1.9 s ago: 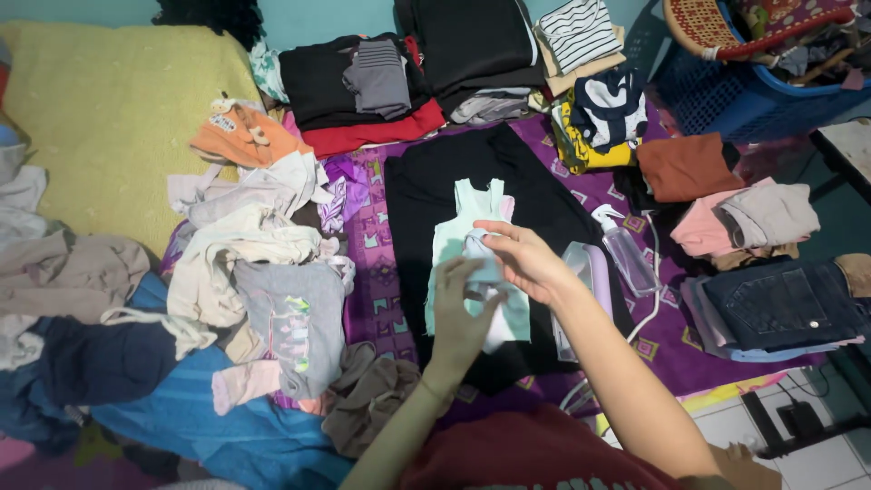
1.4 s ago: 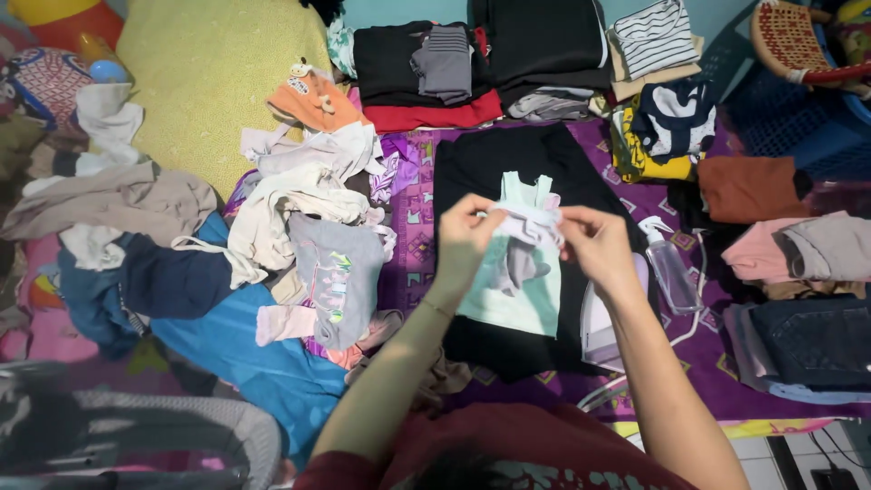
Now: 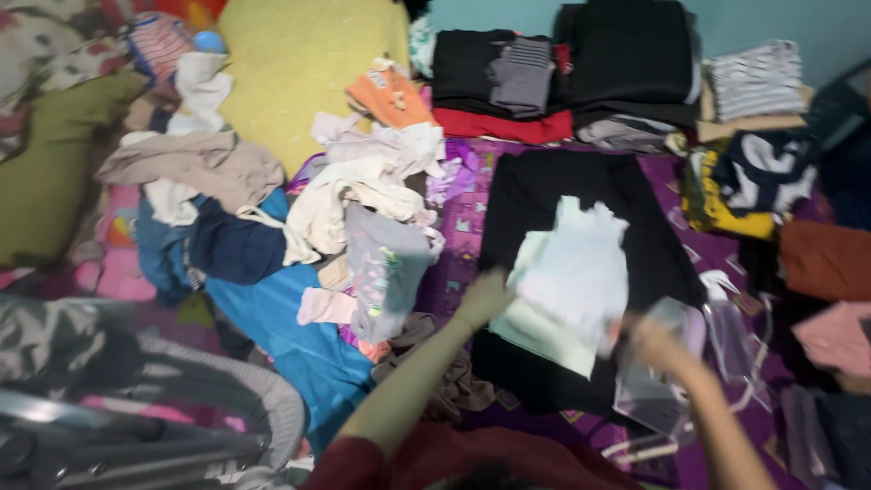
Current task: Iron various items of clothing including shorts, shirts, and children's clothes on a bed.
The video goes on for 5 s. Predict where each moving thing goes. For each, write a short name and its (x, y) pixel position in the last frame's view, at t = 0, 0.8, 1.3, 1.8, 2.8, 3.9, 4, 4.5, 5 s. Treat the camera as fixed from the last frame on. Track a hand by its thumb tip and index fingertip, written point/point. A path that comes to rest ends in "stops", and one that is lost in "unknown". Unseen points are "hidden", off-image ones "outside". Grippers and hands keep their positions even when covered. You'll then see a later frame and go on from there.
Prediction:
white tank top: (574, 276) (574, 254) (549, 222) stops
pink top with cream collar: hidden hidden hidden hidden hidden (145, 224) (145, 224) (145, 224) (119, 217)
blue towel: (279, 320) (279, 320) (279, 320) (279, 320) (279, 320) (319, 221) (312, 213) (291, 157) (291, 157)
cream garment: (347, 201) (347, 201) (397, 197) (387, 210) (358, 216) stops
beige garment: (197, 166) (197, 166) (197, 166) (197, 166) (379, 171) (421, 207) (425, 211) hidden hidden
left hand: (519, 295)/(503, 286) (358, 194)/(317, 157) (406, 230)/(410, 214) (358, 178)/(351, 165) (368, 196)/(365, 181) (398, 146)/(387, 133) (367, 98)/(359, 95) (208, 135)/(174, 121) (98, 233)/(93, 224)
right hand: (624, 356)/(615, 335) (539, 322)/(534, 315) (518, 304)/(512, 298) (423, 190)/(433, 163) (403, 196)/(402, 180) (428, 188)/(417, 193) (426, 193)/(418, 192) (430, 202)/(425, 194) (428, 207)/(423, 199)

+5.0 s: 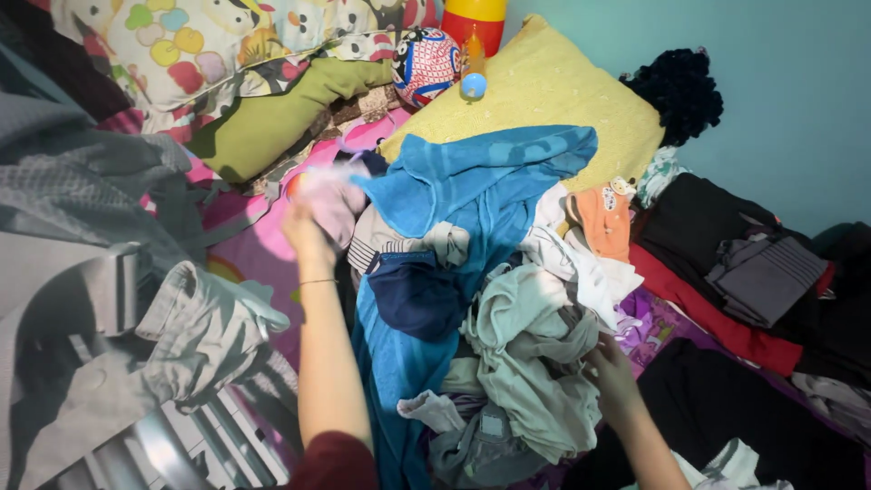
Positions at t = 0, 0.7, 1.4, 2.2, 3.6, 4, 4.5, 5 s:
pink top with cream collar: (331, 201) (602, 312) (555, 329) stops
left hand: (307, 201)/(308, 191) (551, 306)/(556, 292) outside outside outside outside/(632, 487) outside (634, 484)/(636, 479)
right hand: (586, 345)/(583, 329) (676, 467)/(665, 451) outside outside outside outside outside outside

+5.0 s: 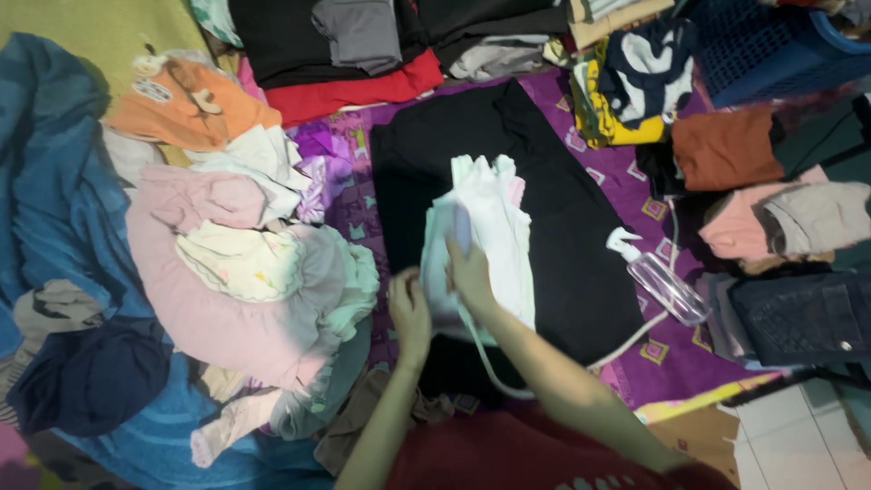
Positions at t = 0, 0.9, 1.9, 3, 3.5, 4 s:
white tank top: (493, 252) (493, 252) (493, 252) (493, 252) (506, 268) (498, 241)
purple and white iron: (452, 261) (478, 245) (494, 194) (548, 297) (606, 299) (606, 299)
left hand: (414, 282)/(415, 274) (439, 267)/(432, 242) (457, 267)/(449, 236) (445, 288)/(429, 257) (427, 297)/(416, 292) (430, 272)/(438, 282)
right hand: (449, 243)/(449, 263) (478, 222)/(477, 236) (495, 174)/(497, 193) (550, 278)/(548, 288) (522, 332)/(519, 305) (545, 302)/(540, 301)

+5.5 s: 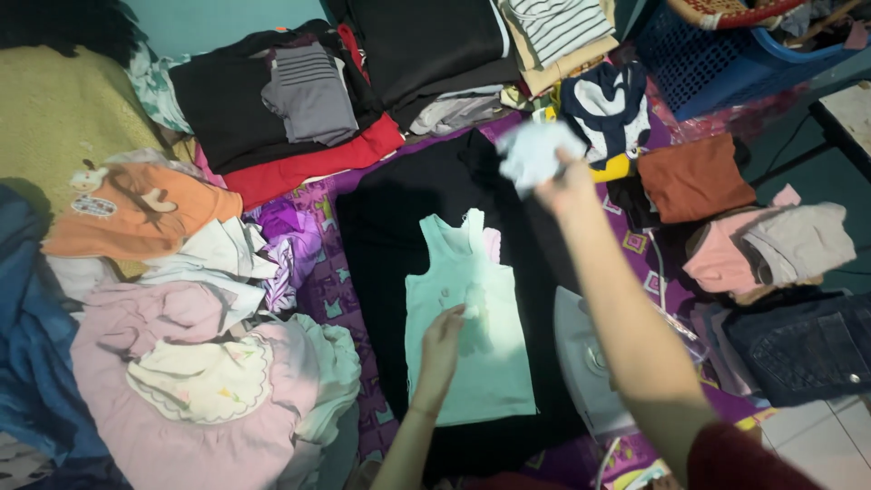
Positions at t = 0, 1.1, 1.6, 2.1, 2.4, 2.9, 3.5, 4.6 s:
white tank top: (536, 152) (500, 142) (500, 142) (500, 142) (500, 142) (500, 142) (500, 142) hidden
mint green tank top: (470, 327) (449, 317) (463, 328) (454, 321) (457, 318) (454, 303) (452, 225) (495, 158)
pale pink tank top: (491, 244) (491, 244) (491, 244) (491, 244) (491, 244) (491, 244) (454, 261) (511, 150)
purple and white iron: (588, 361) (515, 379) (435, 310) (551, 360) (593, 361) (584, 365) stops
left hand: (457, 316)/(463, 306) (415, 400)/(401, 388) (407, 397)/(399, 389) (434, 404)/(430, 374) (415, 422)/(415, 406) (409, 355)/(410, 350) (428, 276)/(408, 248) (433, 306)/(448, 289)
right hand: (557, 148)/(545, 136) (517, 364)/(515, 356) (429, 279)/(438, 289) (549, 339)/(558, 340) (555, 362)/(557, 343) (544, 342)/(531, 337) (481, 263)/(496, 236) (538, 153)/(520, 139)

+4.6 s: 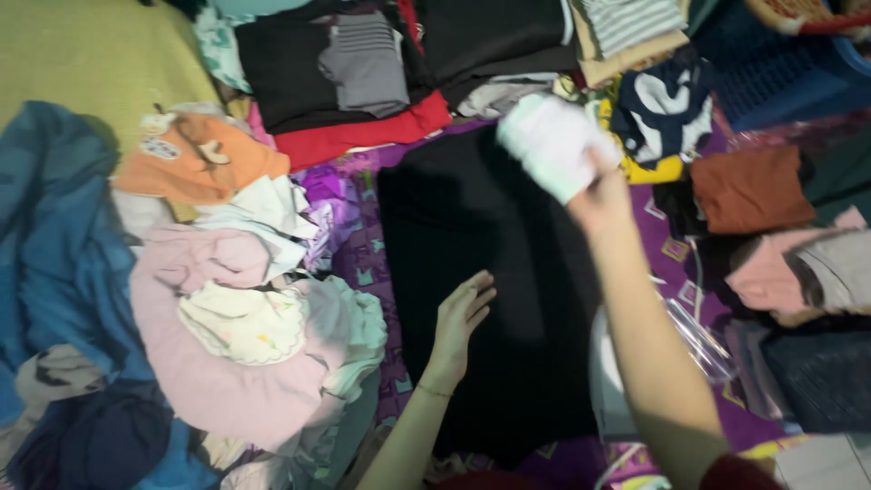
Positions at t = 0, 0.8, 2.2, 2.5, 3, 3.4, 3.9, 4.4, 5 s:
mint green tank top: (544, 150) (522, 127) stops
pale pink tank top: (561, 143) (543, 123) stops
purple and white iron: (612, 374) (612, 374) (612, 374) (612, 374) (612, 374) (616, 365) (531, 296) (451, 283) (403, 313)
pink top with cream collar: (235, 336) (210, 330) (585, 242) (534, 312) (505, 184) (469, 261) (452, 260) (464, 263) (458, 270)
left hand: (470, 289)/(485, 275) (276, 323)/(251, 302) (429, 353)/(416, 319) (418, 386)/(408, 317) (361, 281)/(367, 277) (419, 382)/(403, 360) (395, 335)/(385, 331) (389, 345)/(387, 345) (363, 269)/(345, 260)
right hand: (589, 148)/(571, 133) (463, 333)/(457, 307) (812, 194)/(792, 169) (735, 213)/(726, 184) (718, 205)/(721, 199) (619, 358)/(627, 330) (515, 269)/(521, 274) (454, 241)/(457, 263) (392, 289)/(408, 294)

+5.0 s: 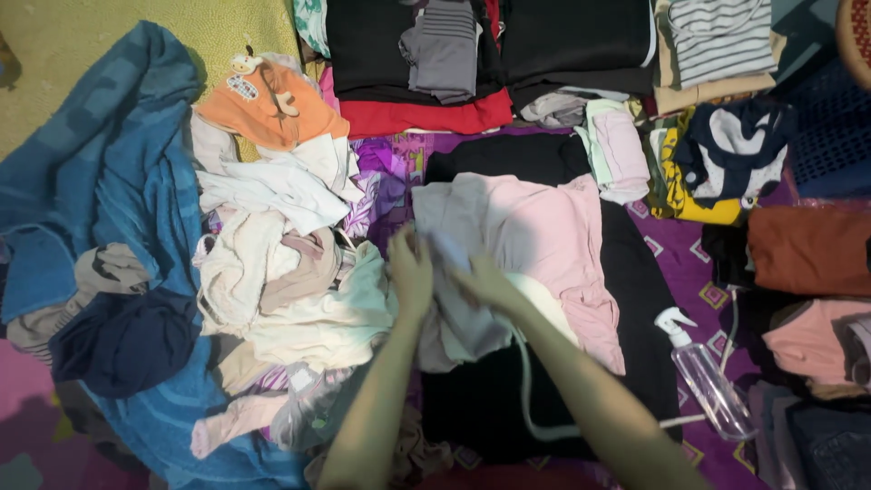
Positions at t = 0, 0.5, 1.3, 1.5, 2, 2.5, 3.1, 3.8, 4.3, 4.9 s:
purple and white iron: (460, 293) (467, 299) (535, 242) (570, 245) (658, 346) (730, 437) (730, 437) (730, 437) (699, 410) (585, 404)
pink top with cream collar: (520, 265) (514, 261) (510, 243) (510, 243) (510, 243) (520, 265) (590, 331) (534, 321) (525, 323) (511, 320)
left hand: (425, 243)/(409, 231) (391, 203)/(394, 202) (478, 244)/(466, 214) (478, 244)/(465, 213) (479, 248)/(467, 217) (479, 368)/(476, 341) (431, 327)/(436, 315) (510, 411)/(520, 376) (493, 425)/(507, 415) (424, 370)/(414, 369)
right hand: (448, 269)/(460, 278) (455, 296)/(463, 301) (518, 238)/(527, 238) (556, 243)/(562, 248) (656, 338)/(652, 352) (612, 321)/(643, 294) (712, 322)/(697, 313) (636, 381)/(645, 360) (683, 358)/(703, 337) (556, 350)/(569, 321)

